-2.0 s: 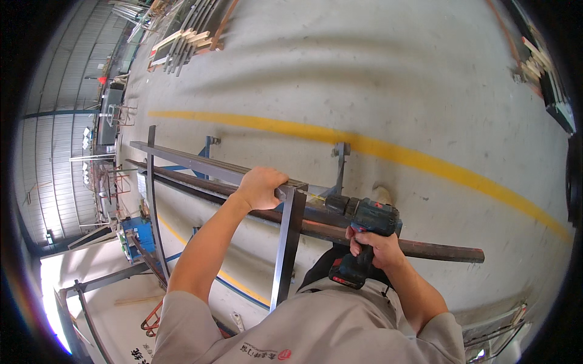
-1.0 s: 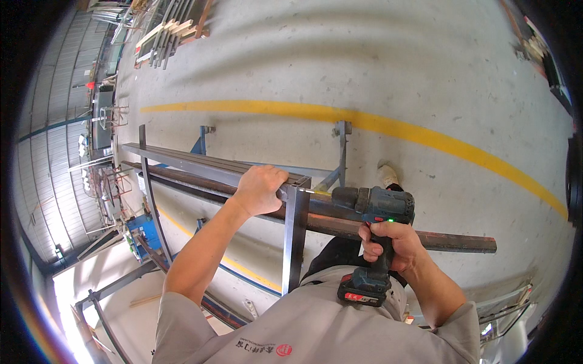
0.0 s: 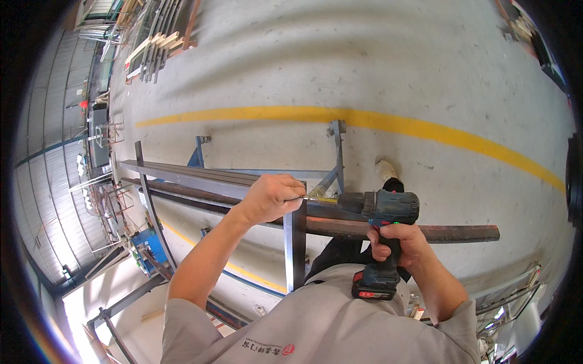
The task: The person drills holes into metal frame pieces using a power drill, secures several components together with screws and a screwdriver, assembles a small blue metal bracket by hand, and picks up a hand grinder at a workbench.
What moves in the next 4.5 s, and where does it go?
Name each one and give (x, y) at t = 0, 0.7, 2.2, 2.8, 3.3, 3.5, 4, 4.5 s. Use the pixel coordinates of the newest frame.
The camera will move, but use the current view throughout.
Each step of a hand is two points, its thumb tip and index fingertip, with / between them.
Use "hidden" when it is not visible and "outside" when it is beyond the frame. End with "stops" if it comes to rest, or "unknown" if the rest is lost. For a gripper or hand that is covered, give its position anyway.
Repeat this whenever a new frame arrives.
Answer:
cordless power drill: (388, 226) (380, 215) (373, 210) (375, 215) (422, 216) (422, 145) (396, 145) (388, 137)
dark grooved metal track profile: (211, 180) (211, 180) (209, 181) (199, 187) (196, 187) (205, 177) (219, 183) (226, 186)
left hand: (298, 201)/(303, 195) outside (248, 197)/(253, 185) (253, 193)/(253, 187) (257, 190)/(257, 185) (252, 201)/(254, 189) (234, 228)/(227, 214) (238, 224)/(235, 211)
right hand: (388, 230)/(377, 229) (378, 217)/(371, 220) (378, 209)/(372, 217) (384, 208)/(378, 213) (469, 206)/(421, 193) (435, 133)/(417, 140) (394, 157)/(397, 153) (384, 156)/(389, 154)

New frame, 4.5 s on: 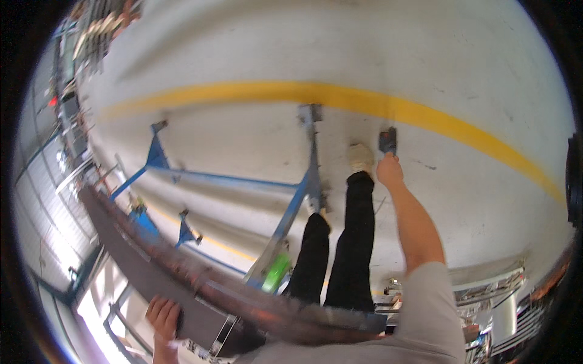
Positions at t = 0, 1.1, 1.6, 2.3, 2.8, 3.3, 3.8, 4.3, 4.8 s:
cordless power drill: (388, 144) (372, 149) stops
dark grooved metal track profile: (155, 282) (123, 281) (102, 284) (120, 276) (135, 220) (142, 257) (137, 307) (120, 344) (118, 325)
flat gray metal frame piece: hidden (237, 331) (232, 340) (213, 346) (204, 336) stops
left hand: (182, 317)/(175, 307) (186, 294)/(176, 294) (164, 309)/(151, 306) (198, 322)/(200, 315) (161, 288)/(152, 276) (140, 235)/(144, 230) (117, 242)/(120, 239) (94, 262)/(93, 257) (104, 249)/(105, 243)
right hand: (379, 162)/(386, 158) (249, 310)/(250, 306) (255, 288)/(247, 291) (219, 297)/(220, 296) (270, 298)/(263, 283) (247, 293)/(254, 274) outside unknown

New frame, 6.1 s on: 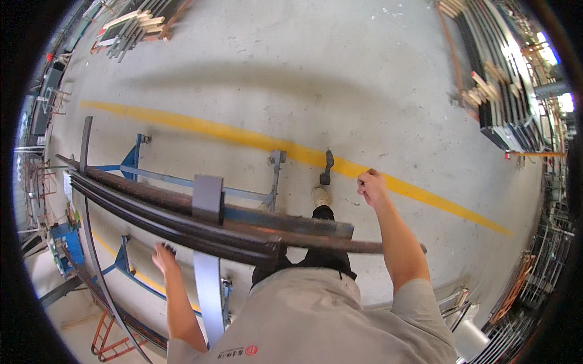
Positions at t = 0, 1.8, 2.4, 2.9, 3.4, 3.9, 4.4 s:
cordless power drill: (327, 167) (442, 230) (456, 151) (402, 87) (298, 48) (288, 99) (184, 76)
left hand: (157, 242)/(164, 243) (401, 254)/(402, 246) (460, 197)/(454, 193) (426, 97)/(407, 86) (312, 39)/(300, 43) (293, 86)/(296, 96) (182, 66)/(187, 72)
right hand: (361, 180)/(363, 181) (434, 238)/(439, 233) (463, 158)/(465, 153) (429, 75)/(429, 81) outside unknown

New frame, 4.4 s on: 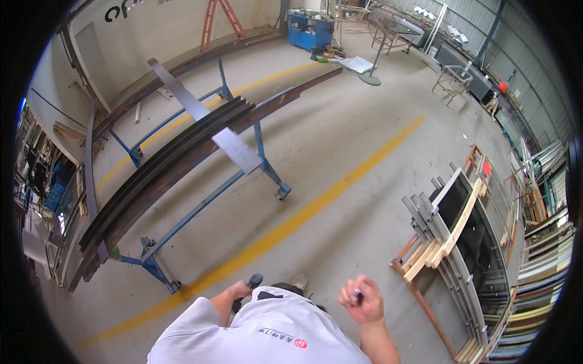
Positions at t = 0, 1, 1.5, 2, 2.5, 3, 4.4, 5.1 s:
cordless power drill: (250, 286) (358, 76) (343, 47) (319, 44) (305, 24) (297, 19) (298, 50) (298, 47)
left hand: (250, 294)/(245, 293) (362, 79)/(362, 78) (346, 47)/(346, 48) (324, 43)/(322, 45) (307, 23)/(306, 25) (299, 19)/(298, 19) (298, 35)/(299, 36) (288, 33)/(289, 36)
right hand: (362, 284)/(358, 294) (387, 101)/(385, 99) (380, 79)/(379, 79) (335, 34)/(332, 36) (320, 33)/(319, 34) (307, 16)/(305, 17) (299, 49)/(300, 50) (293, 22)/(293, 22)

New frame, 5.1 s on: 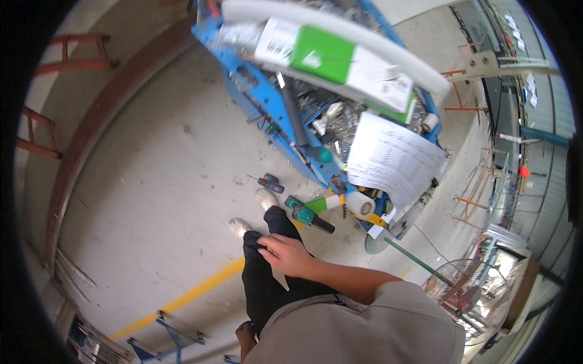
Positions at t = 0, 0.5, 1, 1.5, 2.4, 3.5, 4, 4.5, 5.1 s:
printed paper sheet: (392, 159) (401, 152) (480, 147) (414, 146) (414, 146) hidden hidden hidden hidden
green-handled screwdriver: (319, 155) (319, 155) (319, 155) (319, 155) (319, 155) (311, 362) outside outside outside
left hand: (249, 326)/(251, 322) (211, 268)/(215, 264) (213, 269)/(216, 263) (202, 290)/(206, 285) (236, 319)/(238, 314) outside outside outside outside
right hand: (262, 253)/(263, 243) (433, 180)/(430, 181) (456, 161)/(454, 152) (379, 172)/(371, 172) (353, 136)/(351, 135) outside outside outside outside

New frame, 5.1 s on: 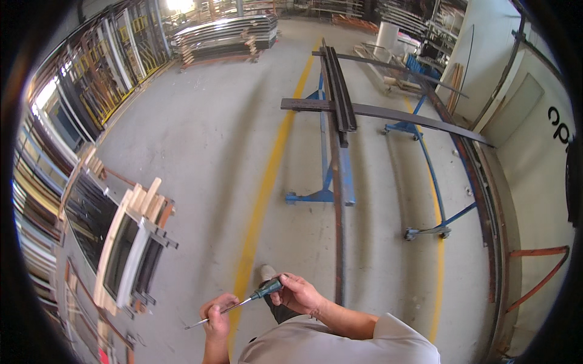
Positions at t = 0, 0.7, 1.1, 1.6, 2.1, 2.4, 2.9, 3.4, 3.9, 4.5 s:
green-handled screwdriver: (255, 296) (225, 130) (248, 89) (275, 52) (316, 53) (330, 51) (327, 49) stops
left hand: (215, 307)/(231, 300) (183, 144)/(188, 149) (218, 78)/(220, 83) (249, 54)/(251, 56) (299, 48)/(299, 50) (315, 47)/(315, 48) (327, 53)/(325, 55) stops
right hand: (283, 276)/(276, 282) (241, 113)/(237, 115) (264, 80)/(262, 84) (282, 42)/(287, 44) (317, 35)/(322, 36) (329, 36)/(334, 35) (327, 36)/(332, 34) stops

